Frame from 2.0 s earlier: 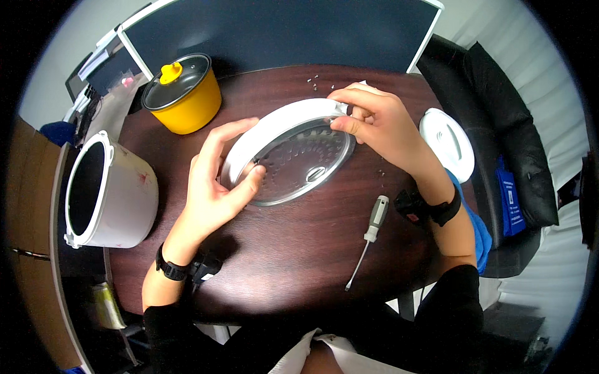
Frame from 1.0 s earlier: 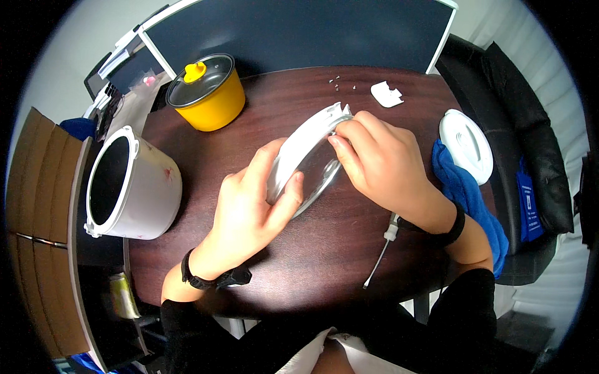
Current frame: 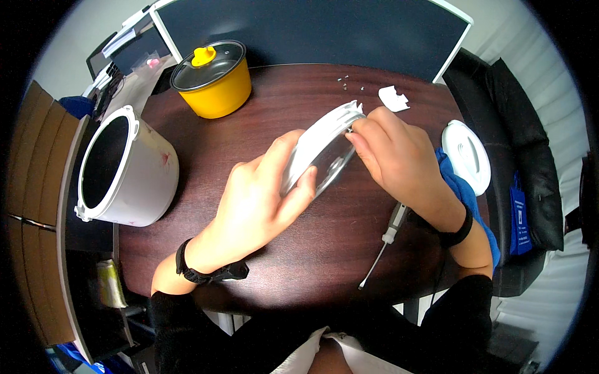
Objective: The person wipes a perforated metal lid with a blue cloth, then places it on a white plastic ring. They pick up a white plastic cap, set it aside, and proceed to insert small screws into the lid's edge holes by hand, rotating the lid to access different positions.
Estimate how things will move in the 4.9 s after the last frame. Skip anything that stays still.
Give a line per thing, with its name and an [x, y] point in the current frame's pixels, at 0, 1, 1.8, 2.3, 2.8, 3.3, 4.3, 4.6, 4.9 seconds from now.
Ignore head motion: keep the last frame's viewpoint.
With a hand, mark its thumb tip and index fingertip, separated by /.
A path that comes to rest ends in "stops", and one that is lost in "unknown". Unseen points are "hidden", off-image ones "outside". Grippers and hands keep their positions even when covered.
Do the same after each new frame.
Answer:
perforated metal lid with white plastic ring: [320, 152] [325, 157] [318, 126] [328, 157] [321, 158] [320, 158] [311, 163] [312, 166] [306, 156]
small screw: hidden hidden hidden hidden hidden [404, 164] [329, 147] [317, 150] [315, 149]
left hand: [312, 175]/[304, 135] [317, 184]/[309, 142] [258, 139]/[251, 111] [296, 142]/[288, 118] [293, 142]/[284, 126] [296, 141]/[284, 128] [303, 154]/[280, 148] [309, 163]/[295, 139] [303, 164]/[294, 138]
right hand: [349, 142]/[358, 133] [349, 149]/[363, 145] [380, 121]/[376, 120] [363, 139]/[372, 128] [408, 126]/[411, 116] [412, 167]/[408, 159] [328, 157]/[338, 148] [318, 160]/[329, 150] [313, 158]/[325, 146]

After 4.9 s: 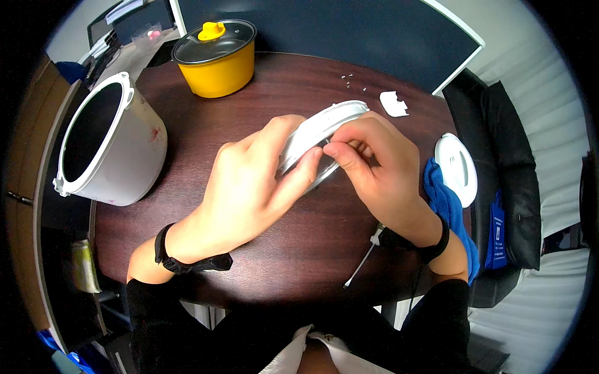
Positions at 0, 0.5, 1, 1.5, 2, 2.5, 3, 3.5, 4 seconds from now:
perforated metal lid with white plastic ring: [318, 148] [319, 144] [319, 136] [319, 134] [319, 134] [324, 137] stops
small screw: [327, 141] [326, 139] [326, 136] [329, 136] [327, 134] [337, 141] [339, 142] stops
left hand: [314, 156]/[307, 127] [314, 155]/[305, 126] [314, 152]/[301, 123] [313, 152]/[300, 123] [310, 155]/[301, 122] [315, 166]/[310, 127] stops
right hand: [324, 151]/[338, 140] [326, 146]/[339, 137] [324, 145]/[336, 140] [327, 146]/[336, 137] [323, 143]/[335, 137] [334, 150]/[341, 144] [335, 144]/[341, 151] [335, 145]/[337, 165] [336, 152]/[345, 149]

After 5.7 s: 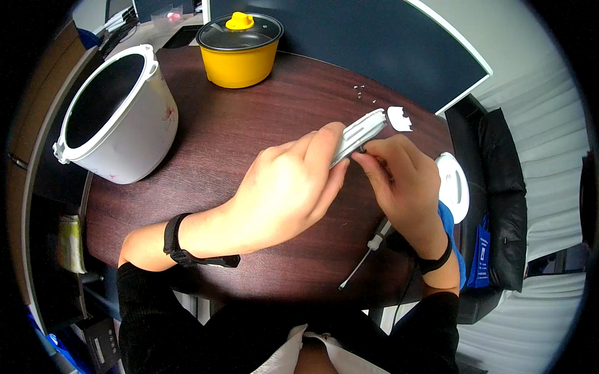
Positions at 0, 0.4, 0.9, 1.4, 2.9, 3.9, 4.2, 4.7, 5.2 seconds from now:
perforated metal lid with white plastic ring: [352, 141] [352, 142] [355, 141] [354, 142] [359, 125] [345, 150] [350, 156] [348, 150] [336, 157]
small screw: [361, 149] [363, 148] [364, 149] [365, 149] [361, 139] [321, 108] [314, 124] [312, 121] hidden
left hand: [338, 168]/[343, 131] [340, 166]/[339, 133] [337, 171]/[342, 129] [336, 169]/[343, 129] [333, 157]/[340, 113] [331, 126]/[323, 101] [333, 144]/[322, 118] [337, 159]/[324, 112] [322, 149]/[312, 125]
right hand: [359, 159]/[368, 150] [358, 157]/[369, 154] [359, 150]/[362, 157] [356, 156]/[366, 152] [348, 148]/[363, 150] [405, 139]/[395, 131] [406, 154]/[400, 142] [397, 150]/[395, 138] [356, 150]/[362, 135]

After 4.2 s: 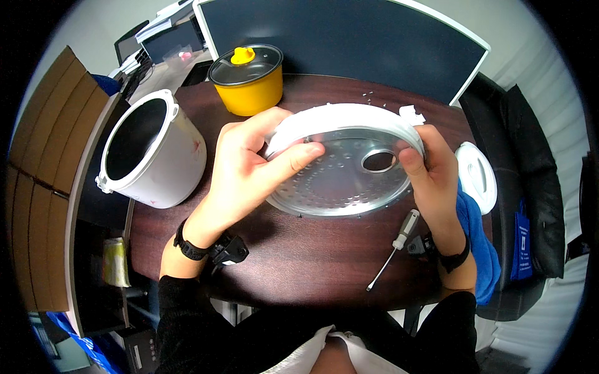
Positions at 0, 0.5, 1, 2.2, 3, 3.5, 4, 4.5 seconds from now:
perforated metal lid with white plastic ring: [343, 161] [343, 156] [336, 164] [326, 160] [310, 159] [301, 162] stops
small screw: hidden hidden hidden [423, 190] [373, 150] [318, 143] stops
left hand: [321, 153]/[311, 133] [329, 165]/[316, 127] [321, 159]/[311, 140] [323, 149]/[310, 133] [309, 130]/[303, 115] [309, 149]/[310, 136] [307, 151]/[311, 137] [307, 148]/[315, 120]
right hand: [395, 150]/[394, 139] [389, 147]/[390, 136] [351, 155]/[358, 140] [424, 191]/[429, 192] [370, 155]/[378, 152] [322, 139]/[316, 152] [327, 140]/[315, 155] [329, 144]/[323, 149]

